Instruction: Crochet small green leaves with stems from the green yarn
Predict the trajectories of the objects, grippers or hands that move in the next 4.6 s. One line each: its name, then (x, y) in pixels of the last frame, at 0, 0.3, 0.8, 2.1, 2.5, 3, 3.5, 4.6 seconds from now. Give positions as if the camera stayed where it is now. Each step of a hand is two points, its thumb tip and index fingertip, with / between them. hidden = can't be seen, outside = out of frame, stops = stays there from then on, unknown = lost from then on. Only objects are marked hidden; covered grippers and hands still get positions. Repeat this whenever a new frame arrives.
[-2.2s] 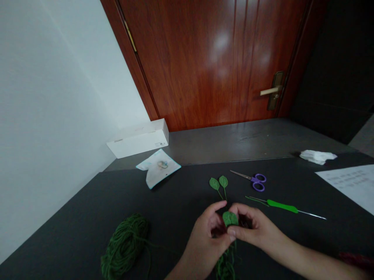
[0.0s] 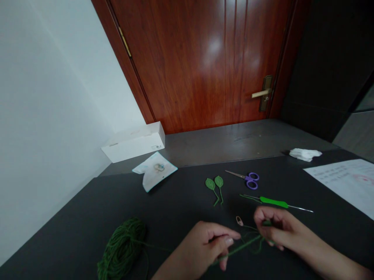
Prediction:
green crocheted leaf with wire stem: (266, 227) (266, 219) (254, 230) (265, 237) (253, 244) (251, 244) (254, 244) (246, 237)
left hand: (231, 240)/(243, 239) (197, 214)/(202, 207) (228, 231)/(237, 221) (210, 209)/(216, 204) (239, 225)/(246, 225) (230, 220)/(233, 215) (229, 220)/(236, 218) (246, 244)/(235, 214)
right hand: (256, 232)/(261, 233) (254, 220)/(259, 222) (246, 228)/(249, 231) (249, 221)/(253, 228) (243, 240)/(242, 244) (241, 238)/(242, 246) (240, 250)/(250, 259) (245, 233)/(248, 240)

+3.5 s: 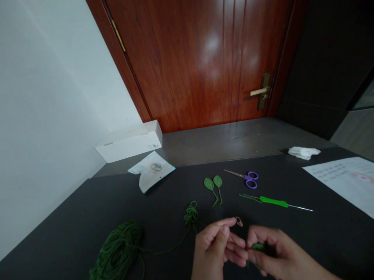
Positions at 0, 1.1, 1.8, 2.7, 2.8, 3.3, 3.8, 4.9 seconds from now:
green crocheted leaf with wire stem: (256, 248) (247, 241) (243, 243) (242, 240) (241, 236) (250, 239) (253, 236) (255, 239)
left hand: (230, 223)/(236, 221) (247, 248)/(235, 216) (244, 254)/(235, 219) (251, 256)/(235, 218) (246, 245)/(238, 219) (244, 233)/(245, 226) (243, 235)/(242, 222) (238, 229)/(241, 227)
right hand: (241, 255)/(251, 264) (246, 237)/(249, 243) (248, 242)/(249, 251) (247, 246)/(248, 255) (248, 246)/(247, 255) (244, 248)/(239, 253) (245, 241)/(247, 252) (246, 245)/(247, 249)

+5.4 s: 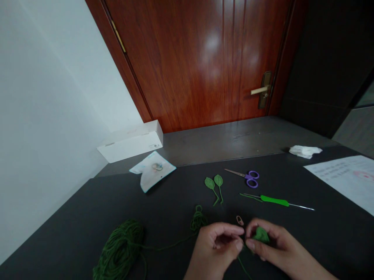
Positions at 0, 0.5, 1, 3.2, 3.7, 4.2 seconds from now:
green crocheted leaf with wire stem: (261, 236) (261, 237) (267, 233) (263, 259) (258, 258) (268, 266)
left hand: (243, 244)/(244, 233) (235, 253)/(247, 261) (241, 251)/(247, 253) (227, 229)/(245, 232) (226, 227)/(242, 229) (235, 236)/(253, 244)
right hand: (244, 241)/(249, 246) (245, 245)/(249, 250) (253, 245)/(258, 249) unknown

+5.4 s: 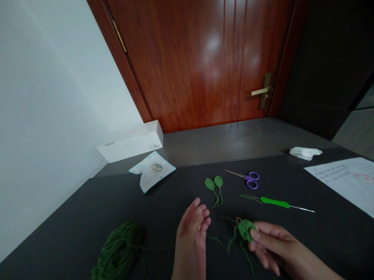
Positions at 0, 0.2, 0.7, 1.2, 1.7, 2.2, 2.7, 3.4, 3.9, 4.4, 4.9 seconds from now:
green crocheted leaf with wire stem: (246, 229) (243, 232) (244, 241) (249, 249) (247, 249) (247, 251) (250, 252) (249, 260) (254, 268) (253, 268) (251, 266)
left hand: (205, 212)/(205, 204) (233, 230)/(233, 221) (240, 237)/(239, 233) (244, 242)/(244, 244) (241, 237)/(243, 242) (250, 254)/(244, 245) (250, 256)/(244, 248) (245, 264)/(248, 254) (248, 275)/(257, 267) (252, 272)/(260, 266) (265, 273)/(274, 279)
right hand: (247, 230)/(251, 252) (246, 234)/(243, 254) (245, 248)/(243, 261) (248, 241)/(252, 251) (249, 243)/(250, 252) (248, 243)/(249, 254) (249, 243)/(250, 256) (253, 247)/(249, 244) (252, 241)/(250, 249) (262, 234)/(255, 233) (261, 223)/(258, 236)

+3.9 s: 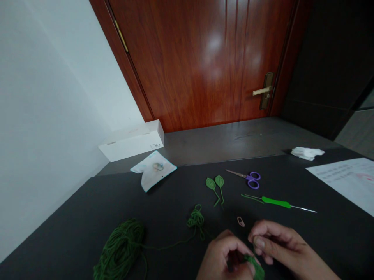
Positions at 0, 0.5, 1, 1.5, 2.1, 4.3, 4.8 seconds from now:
green crocheted leaf with wire stem: (255, 267) (254, 267) (253, 264) (260, 267) (254, 263) (254, 258) (257, 255)
left hand: (249, 274)/(258, 266) (253, 271)/(261, 265) (267, 271)/(276, 278) (274, 275)/outside (260, 250)/(272, 267) (249, 241)/(267, 254) unknown
right hand: (254, 240)/(251, 248) (264, 233)/(257, 232) (262, 222)/(260, 235) (275, 220)/(269, 234) (257, 235)/(251, 234) (260, 232)/(261, 241) (261, 230)/(267, 241)

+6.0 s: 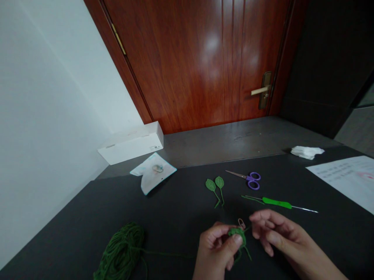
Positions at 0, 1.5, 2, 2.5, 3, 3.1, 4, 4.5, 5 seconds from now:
green crocheted leaf with wire stem: (237, 236) (241, 235) (243, 237) (239, 230) (237, 221) (238, 223) (238, 226) (239, 228) (238, 246)
left hand: (241, 236)/(243, 233) (236, 233)/(234, 231) (239, 236)/(236, 235) (238, 228)/(234, 229) (236, 215)/(238, 220) (238, 218)/(238, 223) (225, 217)/(231, 215) (237, 232)/(237, 232) (239, 252)/(237, 246)
right hand: (265, 229)/(252, 221) (260, 208)/(256, 206) (252, 183)/(250, 180) (247, 197)/(241, 197) (240, 217)/(238, 219) (240, 219)/(238, 220) (239, 222)/(240, 224) (241, 228)/(243, 233) (241, 246)/(242, 252)

